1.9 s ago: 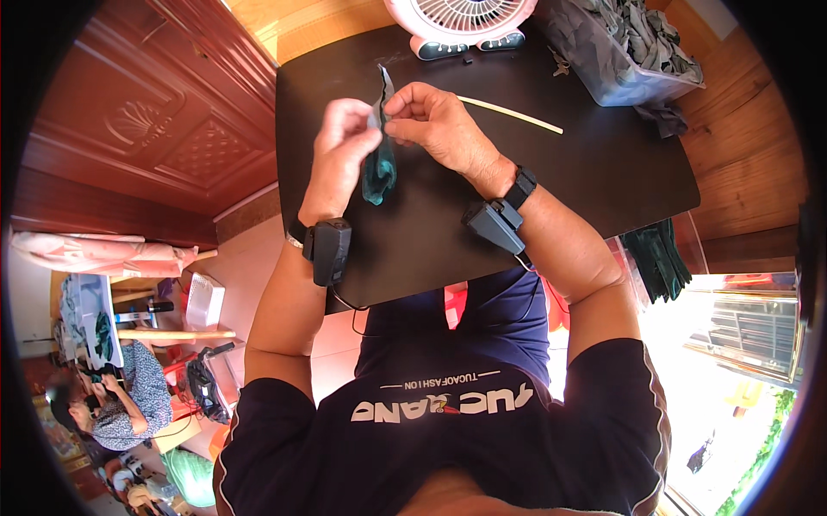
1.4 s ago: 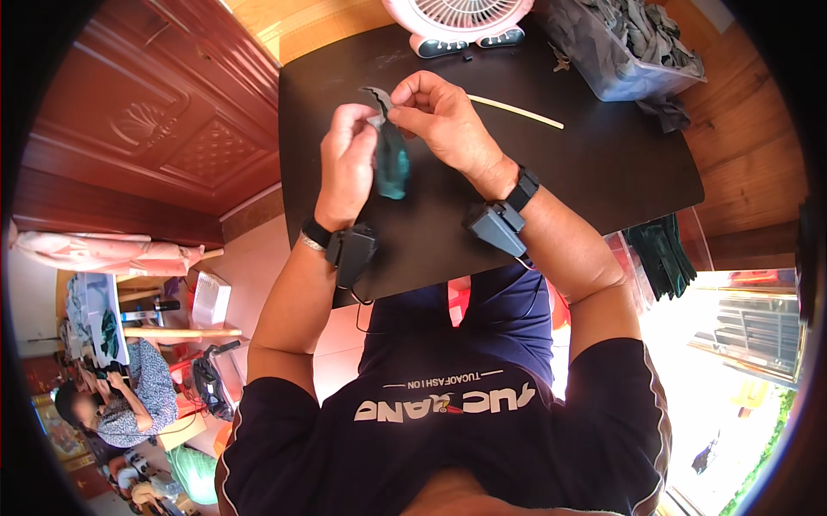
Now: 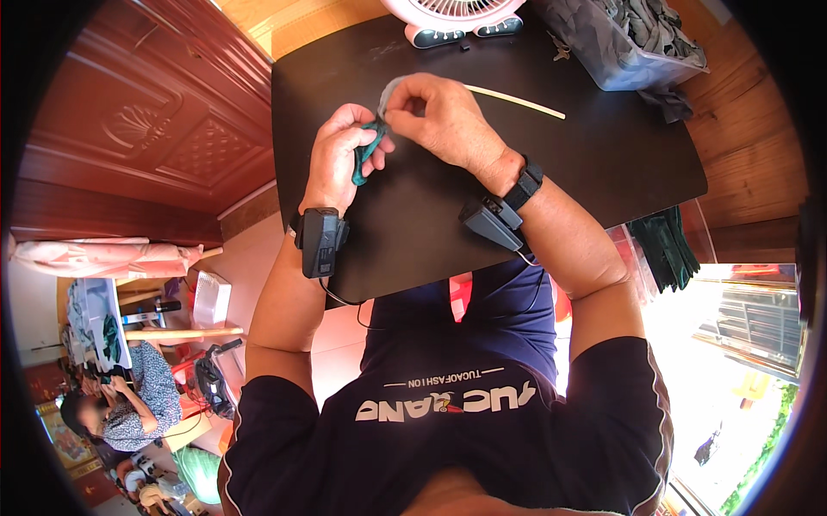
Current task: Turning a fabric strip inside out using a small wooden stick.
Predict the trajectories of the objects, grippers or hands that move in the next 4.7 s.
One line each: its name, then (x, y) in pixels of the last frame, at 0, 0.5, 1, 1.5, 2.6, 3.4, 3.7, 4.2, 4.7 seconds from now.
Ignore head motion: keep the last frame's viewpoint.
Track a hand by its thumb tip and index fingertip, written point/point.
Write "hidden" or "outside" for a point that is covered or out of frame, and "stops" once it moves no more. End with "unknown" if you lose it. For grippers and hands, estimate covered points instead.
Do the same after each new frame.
green and gray fabric strip: (379, 126) (380, 149) (389, 140) (391, 137) (371, 137) (376, 206) (328, 172) (363, 118) (336, 90)
left hand: (370, 134)/(376, 122) (357, 125)/(359, 116) (367, 123)/(375, 111) (383, 121)/(384, 114) (352, 131)/(369, 123) (383, 131)/(403, 121) (391, 127)/(401, 145) (376, 121)/(399, 113) (363, 114)/(390, 118)
right hand: (394, 115)/(398, 109) (385, 147)/(378, 132) (391, 118)/(398, 110) (390, 120)/(392, 109) (390, 133)/(379, 116) (380, 194)/(374, 187) (421, 169)/(366, 147) (449, 95)/(395, 55) (371, 195)/(340, 109)

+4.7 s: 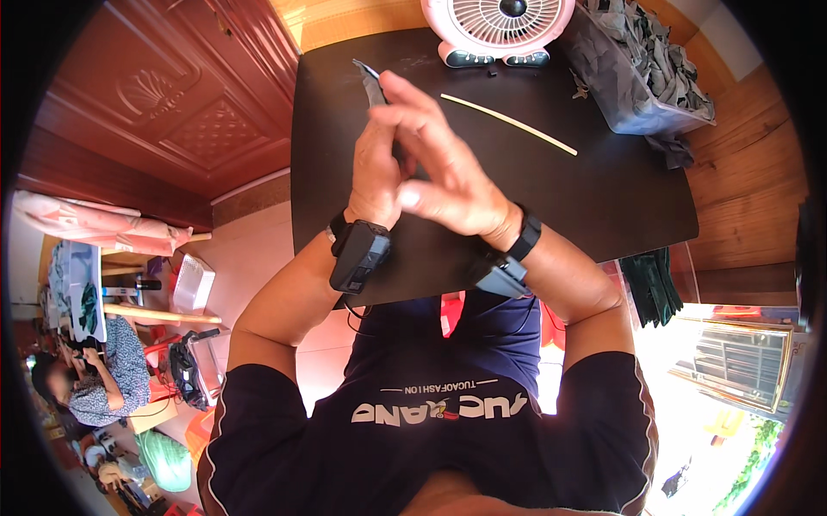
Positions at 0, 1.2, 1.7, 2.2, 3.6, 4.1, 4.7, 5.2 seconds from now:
green and gray fabric strip: (375, 93) (398, 140) (421, 111) (415, 111) (412, 164) (397, 161) (406, 163) (422, 157)
left hand: (395, 122)/(417, 130) (372, 111)/(387, 102) (422, 131)/(449, 144) (425, 166)/(439, 154) (407, 144)/(425, 147) (406, 143)/(416, 144) (395, 145)/(403, 150) (420, 139)/(416, 127)
right hand: (398, 202)/(377, 113) (510, 107)/(437, 57) (520, 115)/(456, 47) (393, 236)/(384, 97) (426, 169)/(402, 83) (423, 170)/(392, 91) (425, 148)/(400, 109) (436, 129)/(426, 105)

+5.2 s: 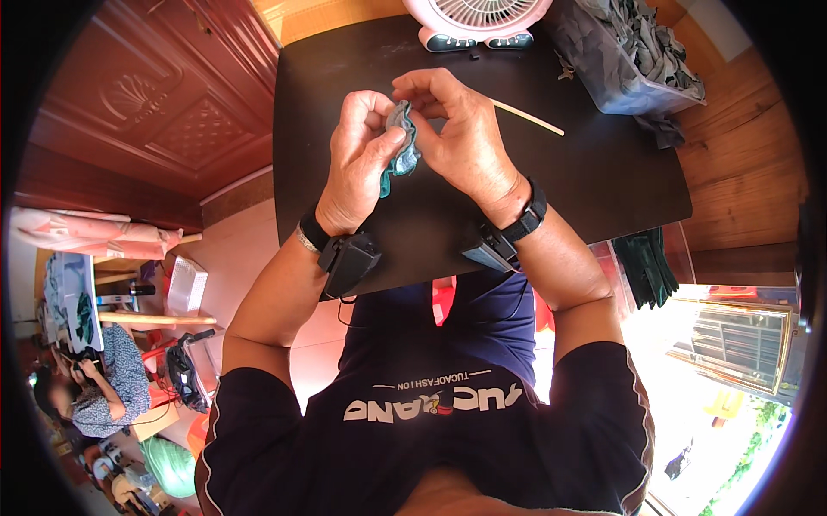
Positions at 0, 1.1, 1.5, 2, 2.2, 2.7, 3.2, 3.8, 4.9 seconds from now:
green and gray fabric strip: (402, 142) (397, 128) (393, 136) (395, 136) (395, 121) (395, 121) (384, 142) (384, 129) (397, 132)
left hand: (399, 123)/(394, 112) (391, 129)/(384, 127) (386, 134)/(373, 128) (386, 129)/(377, 128) (391, 134)/(383, 135) (393, 124)/(388, 108) (381, 126)/(381, 115) (384, 129)/(374, 116) (387, 121)/(399, 99)
right hand: (416, 113)/(404, 89) (403, 122)/(399, 105) (397, 133)/(394, 118) (399, 130)/(405, 117) (405, 126)/(412, 115) (405, 117)/(412, 108) (398, 132)/(396, 118) (402, 130)/(403, 113) (408, 119)/(412, 105)

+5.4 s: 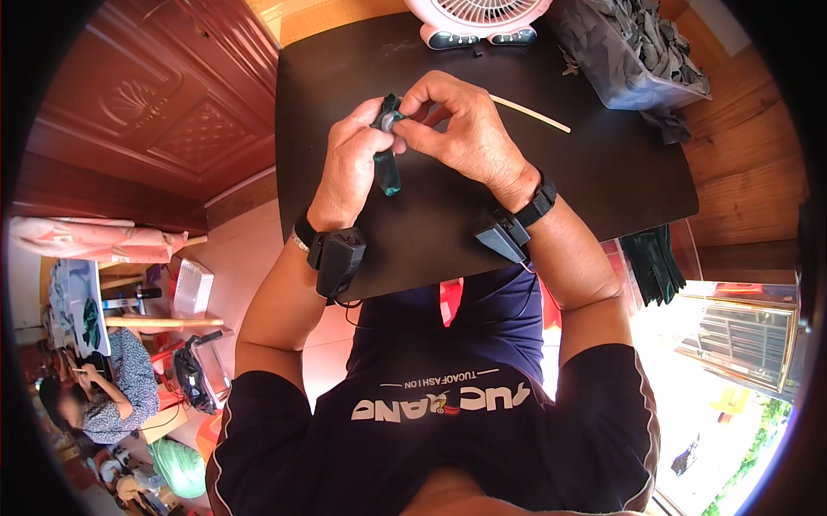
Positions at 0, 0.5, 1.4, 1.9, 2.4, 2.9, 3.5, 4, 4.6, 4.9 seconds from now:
green and gray fabric strip: (386, 139) (400, 133) (399, 129) (389, 127) (373, 106) (393, 120) (403, 116) (376, 112) (383, 119) (388, 116)
left hand: (387, 133)/(406, 109) (401, 146)/(420, 108) (400, 144)/(406, 143) (389, 130)/(402, 132) (371, 120)/(379, 114) (375, 106)/(378, 120) (386, 127)/(391, 139) (391, 127)/(391, 92) (385, 133)/(390, 93) (380, 125)/(392, 104)
right hand: (404, 128)/(408, 113) (412, 118)/(425, 108) (412, 109)/(418, 97) (410, 114)/(401, 99) (461, 55)/(461, 50) (452, 58)/(450, 59) (436, 81)/(435, 70) (397, 119)/(395, 102) (399, 126)/(401, 110) (414, 116)/(419, 105)

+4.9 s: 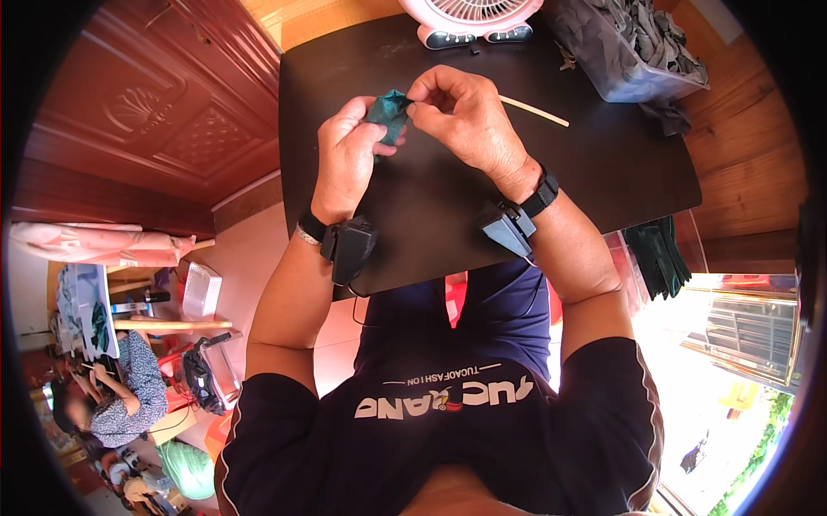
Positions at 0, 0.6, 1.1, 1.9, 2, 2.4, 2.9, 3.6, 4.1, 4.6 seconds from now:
green and gray fabric strip: (386, 116) (391, 117) (387, 119) (377, 117) (377, 117) (381, 120) (391, 116) (364, 150) (354, 156) (376, 156)
left hand: (379, 125)/(391, 105) (375, 104)/(390, 106) (372, 108)/(382, 108) (367, 116)/(379, 108) (364, 115)/(377, 107) (373, 119)/(387, 113) (381, 116)/(388, 111) (351, 119)/(358, 120) (308, 100)/(359, 95) (327, 95)/(375, 102)
right hand: (412, 115)/(416, 104) (413, 104)/(417, 99) (402, 114)/(400, 105) (429, 79)/(434, 69) (413, 100)/(415, 88) (397, 128)/(400, 117) (416, 102)/(414, 105) (397, 124)/(405, 120) (376, 166)/(374, 150) (388, 135)/(390, 127)

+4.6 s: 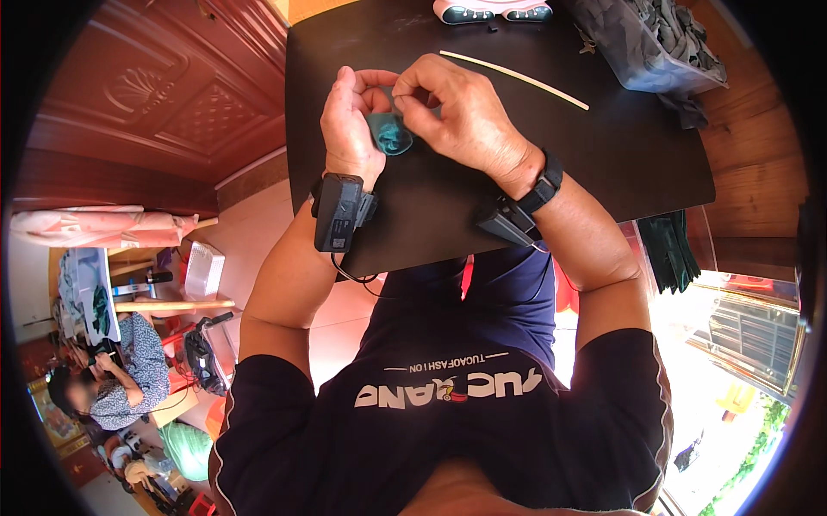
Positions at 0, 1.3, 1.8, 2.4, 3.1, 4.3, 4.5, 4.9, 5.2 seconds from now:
green and gray fabric strip: (389, 130) (398, 95) (389, 107) (403, 110) (380, 102) (395, 105) (386, 99) (410, 114) (418, 118)
left hand: (338, 66)/(389, 76) (397, 101)/(390, 96) (370, 95)/(388, 100) (392, 101)/(392, 102) (371, 97)/(378, 101) (390, 103)/(410, 97) (383, 97)/(396, 89) (418, 109)/(404, 121) (415, 95)/(412, 86)
right hand: (403, 109)/(406, 100) (408, 94)/(416, 86) (407, 98)/(414, 91) (419, 104)/(421, 95) (442, 64)/(444, 60) (427, 86)/(429, 79) (427, 75)/(432, 65) (428, 83)/(436, 72) (423, 83)/(434, 74)

